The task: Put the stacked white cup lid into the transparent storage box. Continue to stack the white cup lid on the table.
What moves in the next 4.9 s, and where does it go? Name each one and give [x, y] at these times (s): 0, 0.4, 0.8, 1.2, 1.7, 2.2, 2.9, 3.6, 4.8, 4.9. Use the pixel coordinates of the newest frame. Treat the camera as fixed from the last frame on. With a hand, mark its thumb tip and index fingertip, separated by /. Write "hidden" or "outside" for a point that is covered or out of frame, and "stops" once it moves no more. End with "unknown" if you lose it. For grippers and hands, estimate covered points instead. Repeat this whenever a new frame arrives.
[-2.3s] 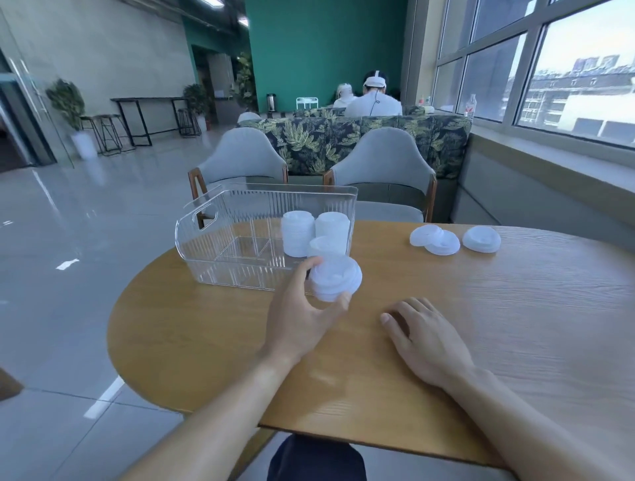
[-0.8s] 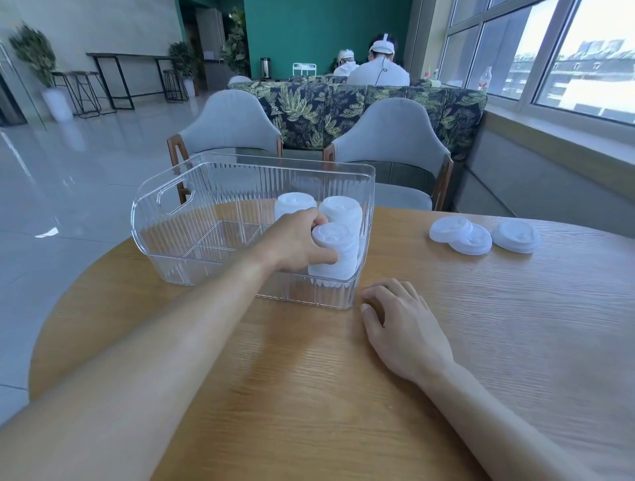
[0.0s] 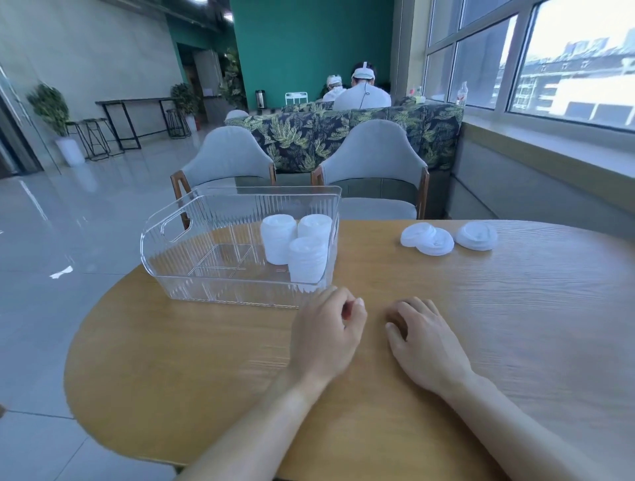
white cup lid: [417, 234] [417, 234] [417, 234] [416, 233] [409, 230] [426, 262] [461, 316] [475, 332] stops
white cup lid: [436, 241] [436, 241] [436, 241] [437, 242] [437, 242] [453, 281] [483, 340] [476, 344] hidden hidden
left hand: [358, 297]/[351, 316] [435, 315]/[427, 296] [429, 265]/[409, 246] [430, 236]/[404, 220] [419, 231]/[397, 220] [439, 272]/[411, 254] [477, 331]/[440, 291] [494, 353]/[468, 318] [495, 351]/[466, 310] [496, 352]/[467, 311]
right hand: [392, 322]/[387, 315] [477, 324]/[471, 317] [469, 283]/[472, 275] [433, 249]/[450, 225] [428, 249]/[445, 224] [441, 289]/[462, 255] [461, 354]/[495, 294] [505, 332]/[488, 319] stops

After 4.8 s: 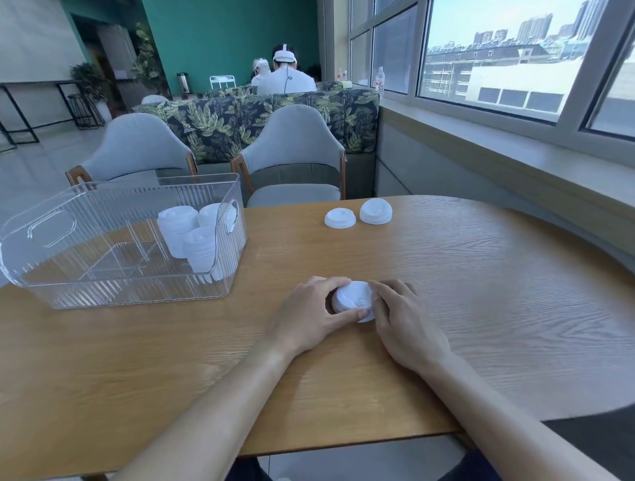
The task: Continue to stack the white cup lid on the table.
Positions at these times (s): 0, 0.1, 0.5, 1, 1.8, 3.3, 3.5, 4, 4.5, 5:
white cup lid: [354, 299] [354, 299] [354, 300] [360, 282] [352, 237] hidden hidden hidden hidden hidden
white cup lid: hidden hidden [354, 306] [360, 287] [352, 240] [354, 305] [354, 307] [351, 306] [352, 303] [353, 300]
white cup lid: [340, 218] [340, 218] [340, 218] [340, 218] [341, 216] [337, 289] [344, 295] [343, 293] [340, 282] [341, 281]
left hand: [367, 311]/[351, 279] [368, 311]/[351, 279] [335, 273]/[333, 261] [315, 261]/[317, 257] [355, 215]/[334, 204] [345, 300]/[339, 268] [349, 308]/[346, 272] [365, 303]/[335, 272] [350, 290]/[329, 264] [343, 295]/[333, 262]
right hand: [378, 295]/[368, 281] [377, 296]/[367, 281] [359, 296]/[373, 260] [352, 297]/[374, 250] [346, 248]/[355, 226] [344, 320]/[365, 267] [352, 316]/[361, 274] [346, 322]/[360, 291] [349, 313]/[364, 281] [343, 305]/[365, 273]

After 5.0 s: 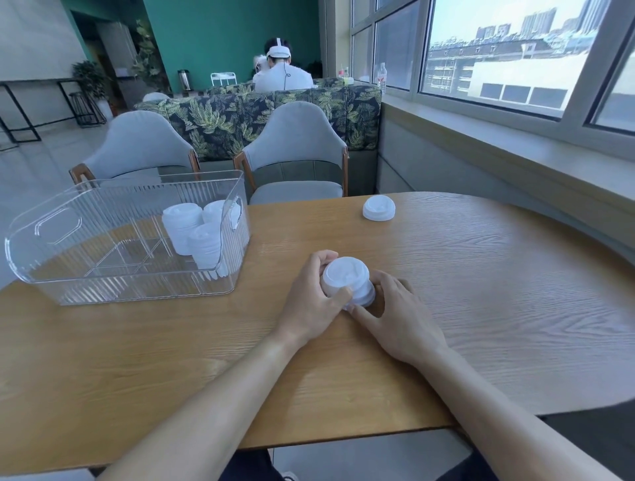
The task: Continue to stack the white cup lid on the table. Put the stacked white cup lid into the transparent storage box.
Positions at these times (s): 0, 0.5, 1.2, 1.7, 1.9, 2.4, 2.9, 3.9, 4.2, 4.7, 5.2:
white cup lid: [345, 277] [349, 275] [352, 285] [350, 286] [351, 286] [352, 287] [337, 296] [146, 238] [169, 248] [181, 259] [170, 267]
left hand: [348, 290]/[338, 259] [349, 289]/[340, 253] [344, 297]/[345, 262] [342, 281]/[340, 266] [342, 281]/[339, 265] [350, 284]/[341, 270] [361, 311]/[330, 270] [172, 244]/[127, 218] [185, 256]/[147, 230] [198, 264]/[162, 239] [195, 263]/[182, 248]
right hand: [347, 301]/[369, 269] [368, 297]/[371, 261] [374, 302]/[368, 284] [363, 288]/[362, 269] [362, 289]/[364, 269] [364, 289]/[368, 266] [371, 302]/[360, 295] [250, 302]/[252, 298] [247, 289]/[247, 286] [245, 283]/[247, 278] [245, 283]/[248, 276]

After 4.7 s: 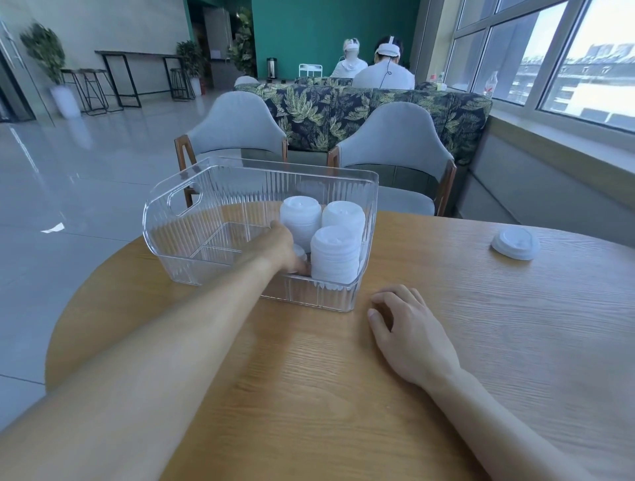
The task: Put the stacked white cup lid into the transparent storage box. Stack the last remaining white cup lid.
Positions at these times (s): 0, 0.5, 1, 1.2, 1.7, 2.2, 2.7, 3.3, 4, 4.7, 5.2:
white cup lid: [516, 242] [516, 242] [516, 242] [516, 242] [516, 242] [516, 242] [516, 242] [517, 243] [541, 304] [535, 345] [487, 319]
white cup lid: hidden hidden hidden hidden hidden hidden hidden hidden hidden [559, 366] [549, 355]
left hand: [312, 269]/[275, 232] [315, 268]/[299, 247] [291, 275]/[286, 248] [303, 258]/[289, 238] [386, 323]/[371, 348] [520, 343]/[507, 322] [538, 278]/[513, 246] [533, 260]/[512, 223] [567, 334]/[537, 287] [568, 386]/[508, 304] [510, 346]/[466, 285]
right hand: [373, 307]/[371, 299] [374, 308]/[373, 298] [376, 308]/[375, 303] [377, 309]/[376, 304] [432, 338]/[429, 334] [572, 349]/[569, 336] [566, 287]/[570, 277] [539, 262]/[540, 247] [566, 328]/[566, 299] [570, 397]/[575, 346] [539, 379]/[547, 328]

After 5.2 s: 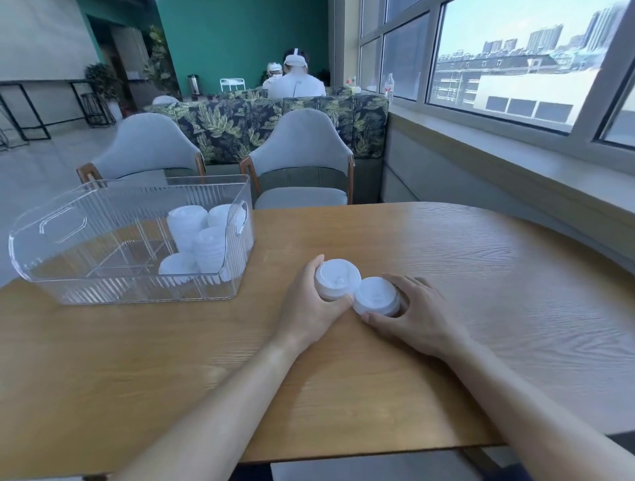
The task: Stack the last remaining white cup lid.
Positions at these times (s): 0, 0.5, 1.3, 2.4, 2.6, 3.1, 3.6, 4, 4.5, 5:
white cup lid: [337, 279] [348, 281] [342, 301] [337, 312] [341, 312] [342, 316] [342, 317] [342, 318] [338, 302] [366, 274]
white cup lid: [376, 296] [383, 297] [365, 330] [348, 326] [348, 326] hidden hidden hidden hidden hidden
white cup lid: [379, 304] [379, 304] [379, 304] [379, 304] [379, 304] [379, 304] [379, 304] [379, 304] [372, 286] [378, 286]
left hand: [351, 295]/[321, 256] [360, 300]/[335, 264] [357, 321]/[333, 280] [349, 333]/[328, 293] [356, 335]/[332, 294] [362, 342]/[338, 299] [360, 337]/[337, 296] [360, 336]/[334, 292] [353, 321]/[329, 291] [385, 286]/[356, 259]
right hand: [365, 314]/[379, 276] [369, 318]/[386, 276] [344, 352]/[363, 302] [334, 346]/[355, 293] [347, 348]/[359, 296] [365, 319]/[360, 306] [361, 319]/[358, 303] [361, 319]/[356, 306] [386, 304]/[392, 286] [400, 278]/[396, 277]

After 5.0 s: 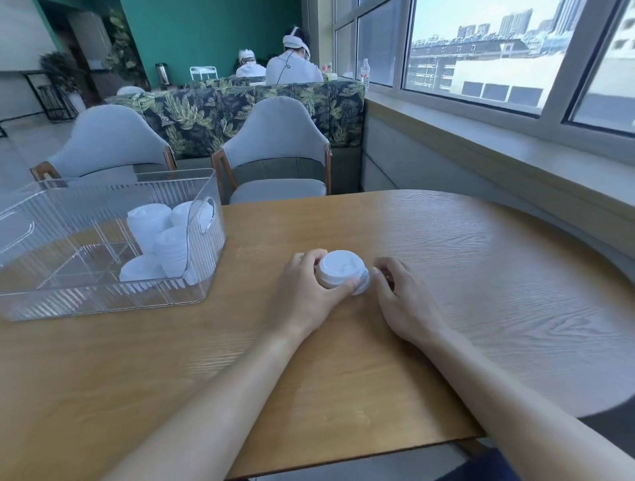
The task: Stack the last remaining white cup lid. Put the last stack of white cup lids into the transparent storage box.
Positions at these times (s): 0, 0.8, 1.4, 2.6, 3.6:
white cup lid: [340, 269] [346, 273] [346, 274] [196, 252] [134, 263]
left hand: [359, 281]/[330, 254] [359, 282]/[335, 257] [360, 285]/[334, 256] [206, 274]/[185, 236] [138, 274]/[131, 250]
right hand: [375, 271]/[372, 270] [364, 270]/[358, 262] [363, 272]/[357, 264] [249, 277]/[250, 277] [214, 276]/[210, 279]

